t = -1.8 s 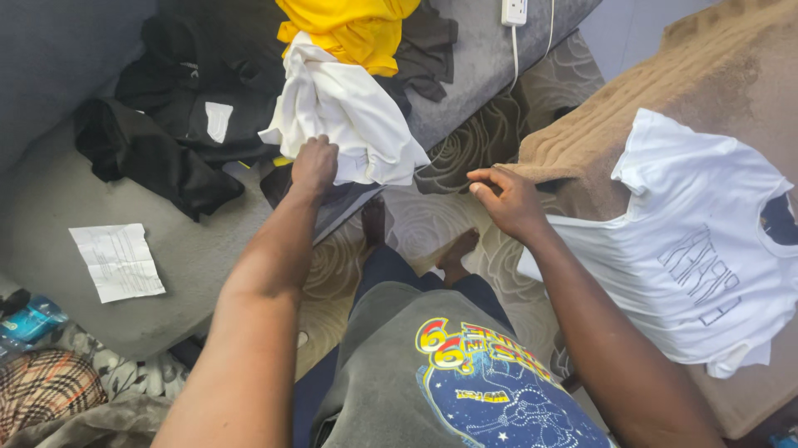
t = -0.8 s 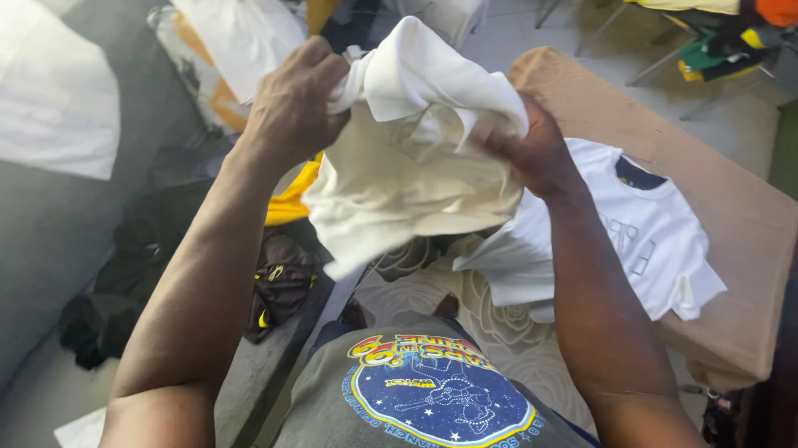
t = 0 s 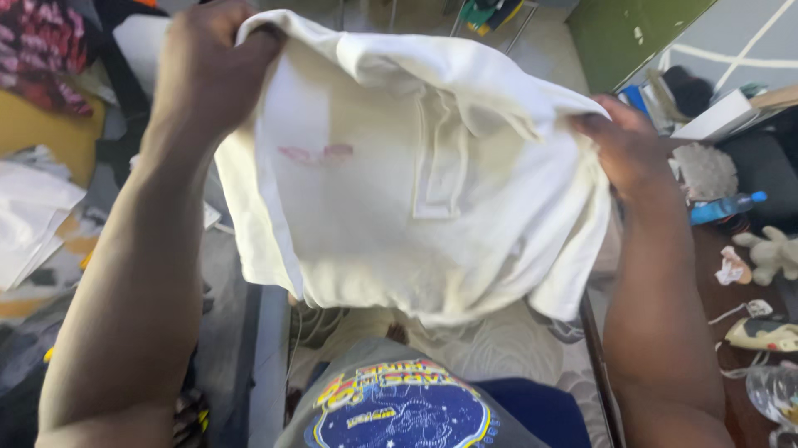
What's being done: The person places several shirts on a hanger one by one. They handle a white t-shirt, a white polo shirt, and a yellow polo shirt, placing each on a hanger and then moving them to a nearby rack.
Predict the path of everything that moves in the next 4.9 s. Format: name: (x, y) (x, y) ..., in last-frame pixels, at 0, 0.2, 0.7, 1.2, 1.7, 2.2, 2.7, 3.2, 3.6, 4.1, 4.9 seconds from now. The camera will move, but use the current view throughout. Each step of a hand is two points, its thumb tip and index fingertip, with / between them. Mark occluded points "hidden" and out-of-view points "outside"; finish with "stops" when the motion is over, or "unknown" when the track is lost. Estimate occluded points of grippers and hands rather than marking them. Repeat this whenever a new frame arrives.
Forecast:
white polo shirt: (411, 180) (440, 174) (429, 179) (430, 182) (437, 179) (442, 171) (432, 154) (435, 160) (410, 156) (387, 170) (395, 174)
left hand: (272, 34)/(274, 35) outside (397, 273)/(396, 270) (419, 282)/(422, 262) (440, 249)/(437, 241) (451, 246)/(440, 238) (473, 194)/(464, 203) (433, 171)/(443, 152) (418, 177)/(416, 150) (394, 178)/(389, 153) (410, 149)/(406, 139)
right hand: (579, 121)/(566, 112) (553, 65)/(555, 63) (459, 258)/(470, 268) (456, 265)/(455, 272) (519, 221)/(511, 219) (524, 229)/(525, 237) (472, 223)/(473, 210) (481, 184)/(482, 167) (456, 162)/(440, 156) (421, 166)/(417, 158) (428, 146)/(424, 139)

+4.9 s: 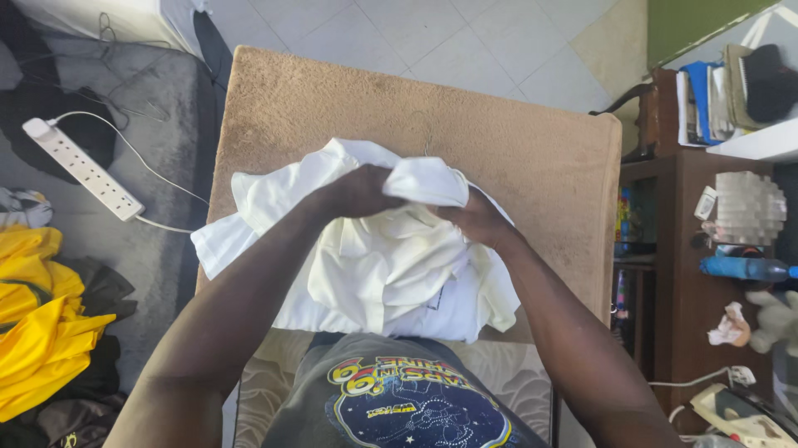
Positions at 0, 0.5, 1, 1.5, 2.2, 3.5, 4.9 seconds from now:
white polo shirt: (380, 236) (399, 160) (415, 76) (405, 107) (427, 107) (418, 174) (378, 169)
wire hanger: (426, 143) (426, 143) (426, 143) (426, 143) (430, 116) (406, 166) (463, 147)
left hand: (404, 207)/(403, 182) (374, 153)/(383, 135) (387, 119)/(393, 115) (416, 168)/(397, 159) (424, 146)/(420, 146) (348, 172)/(345, 168) (273, 185)/(270, 185)
right hand: (428, 212)/(427, 188) (428, 135)/(428, 108) (457, 122)/(452, 112) (441, 180)/(437, 162) (464, 181)/(463, 164) (406, 173)/(414, 178) (449, 143)/(448, 151)

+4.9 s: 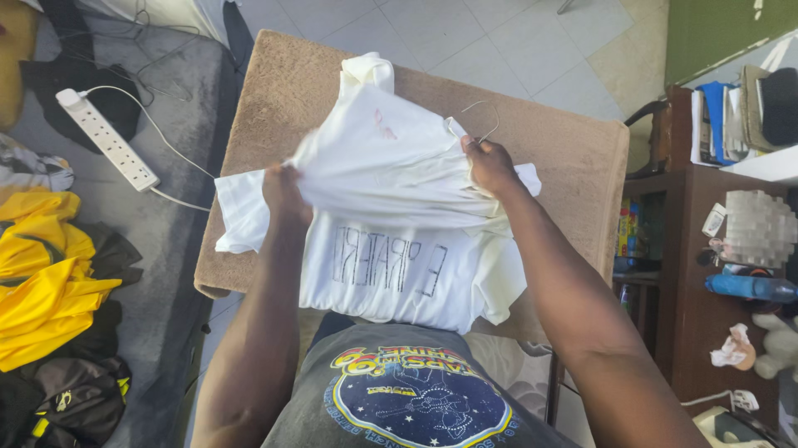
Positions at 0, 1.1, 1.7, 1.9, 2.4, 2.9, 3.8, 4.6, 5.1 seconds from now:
white polo shirt: (393, 159) (397, 168) (397, 170) (404, 170) (393, 172) (395, 175) (389, 176) (398, 180) (391, 185)
wire hanger: (480, 137) (469, 151) (467, 144) (475, 147) (475, 153) (472, 152) (464, 154) (462, 135) (474, 131)
left hand: (289, 164)/(287, 165) (300, 114)/(306, 110) (332, 165)/(322, 153) (339, 154)/(331, 148) (328, 138)/(326, 128) (308, 136)/(311, 125) (318, 139)/(329, 140) (361, 192)/(343, 168) (365, 261)/(362, 258)
right hand: (464, 140)/(463, 149) (456, 153)/(454, 158) (459, 153)/(452, 151) (464, 156)/(452, 153) (457, 165)/(454, 157) (453, 163)/(452, 159) (461, 157)/(454, 157) (451, 143)/(448, 143) (452, 132)/(452, 133)

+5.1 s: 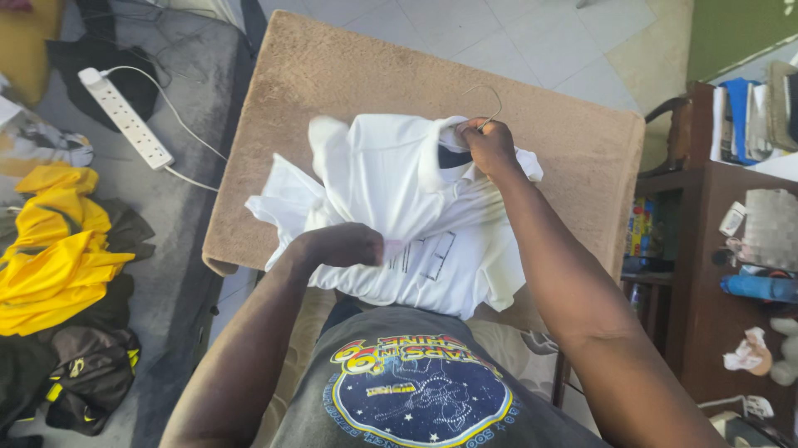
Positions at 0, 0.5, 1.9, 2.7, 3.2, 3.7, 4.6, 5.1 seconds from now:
white polo shirt: (399, 180) (445, 182) (472, 170) (472, 185) (479, 194) (497, 187) (457, 215) (402, 196)
white t-shirt with black lettering: (411, 268) (411, 268) (411, 268) (411, 268) (457, 270) (407, 269) (370, 285) (310, 341)
wire hanger: (486, 119) (478, 127) (473, 99) (475, 93) (476, 81) (484, 40) (494, 90) (444, 71)
left hand: (372, 255)/(370, 252) (441, 176)/(450, 162) (492, 118)/(479, 120) (495, 112)/(482, 126) (493, 95)/(479, 110) (485, 19)/(481, 39) (343, 179)/(341, 171) (316, 209)/(335, 200)
right hand: (460, 129)/(460, 131) (462, 137)/(467, 126) (542, 185)/(538, 178) (570, 186)/(561, 198) (588, 269)/(586, 280) (561, 360)/(566, 361) (486, 111)/(499, 107) (414, 45)/(445, 55)

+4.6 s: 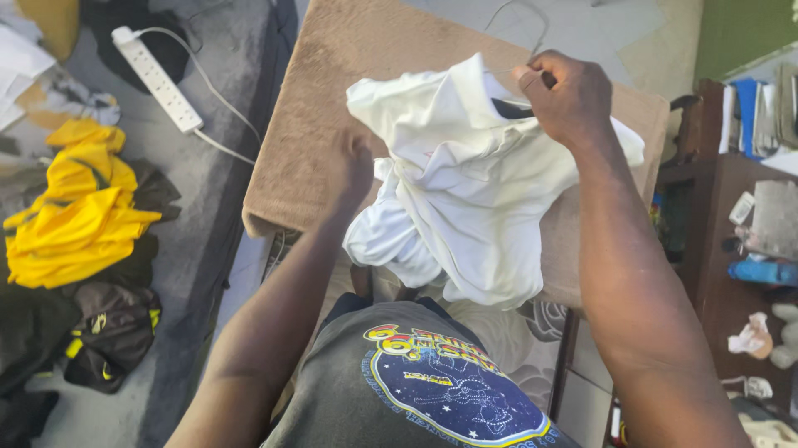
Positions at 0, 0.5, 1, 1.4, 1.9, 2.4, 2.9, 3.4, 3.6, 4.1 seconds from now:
white polo shirt: (480, 180) (433, 150) (337, 84) (273, 120) (209, 188) (246, 178) (240, 176) (242, 178) (233, 162) (254, 189)
white t-shirt with black lettering: (389, 243) (357, 253) (308, 231) (256, 260) hidden hidden hidden hidden hidden hidden
wire hanger: (530, 56) outside outside outside (175, 25) (244, 48) (309, 46) (354, 89) (377, 110) (334, 103)
left hand: (367, 145)/(365, 137) (341, 167)/(359, 162) (207, 218)/(214, 215) (158, 230)/(156, 229) (213, 155)/(210, 118) (207, 141)/(210, 144) (123, 70)/(125, 55) (96, 38)/(121, 69) (38, 26)/(67, 35) (130, 107)/(128, 76)
right hand: (520, 77)/(533, 75) outside outside outside (151, 40)/(186, 58) (222, 60)/(219, 64) (291, 62)/(286, 56) (332, 99)/(319, 93) (356, 119)/(346, 112) (319, 112)/(310, 101)

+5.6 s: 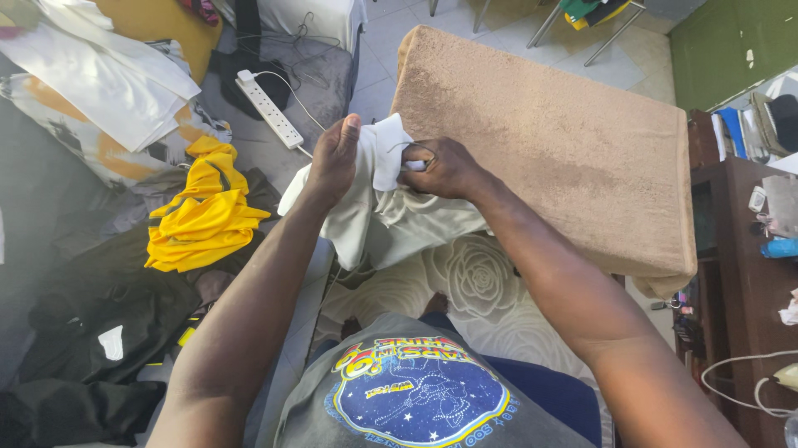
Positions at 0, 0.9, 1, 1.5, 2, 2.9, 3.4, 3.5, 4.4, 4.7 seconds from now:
white polo shirt: (380, 205) (388, 214) (388, 210) (399, 206) (397, 207) (394, 185) (453, 197) (484, 197) (488, 171) (471, 185)
white t-shirt with black lettering: hidden hidden hidden hidden (415, 153) (405, 131) (474, 135) (509, 131) hidden hidden
wire hanger: (418, 162) (441, 142) (448, 139) (451, 134) (424, 129) (429, 104) (498, 102) (528, 99) (481, 110) (481, 110)
left hand: (353, 117)/(363, 141) (339, 122)/(330, 133) (332, 120)/(322, 129) (365, 154)/(365, 151) (346, 146)/(344, 137) (325, 123)/(327, 110) (372, 117)/(362, 101) (409, 114)/(400, 99) (440, 176)/(436, 151) (377, 175)/(354, 178)
right hand: (401, 179)/(398, 168) (412, 159)/(412, 155) (420, 152)/(420, 148) (427, 145)/(425, 141) (460, 158)/(455, 140) (470, 171)/(478, 152) (574, 187)/(566, 184) (614, 180)/(604, 178) (537, 196)/(548, 181) (529, 197)/(543, 181)

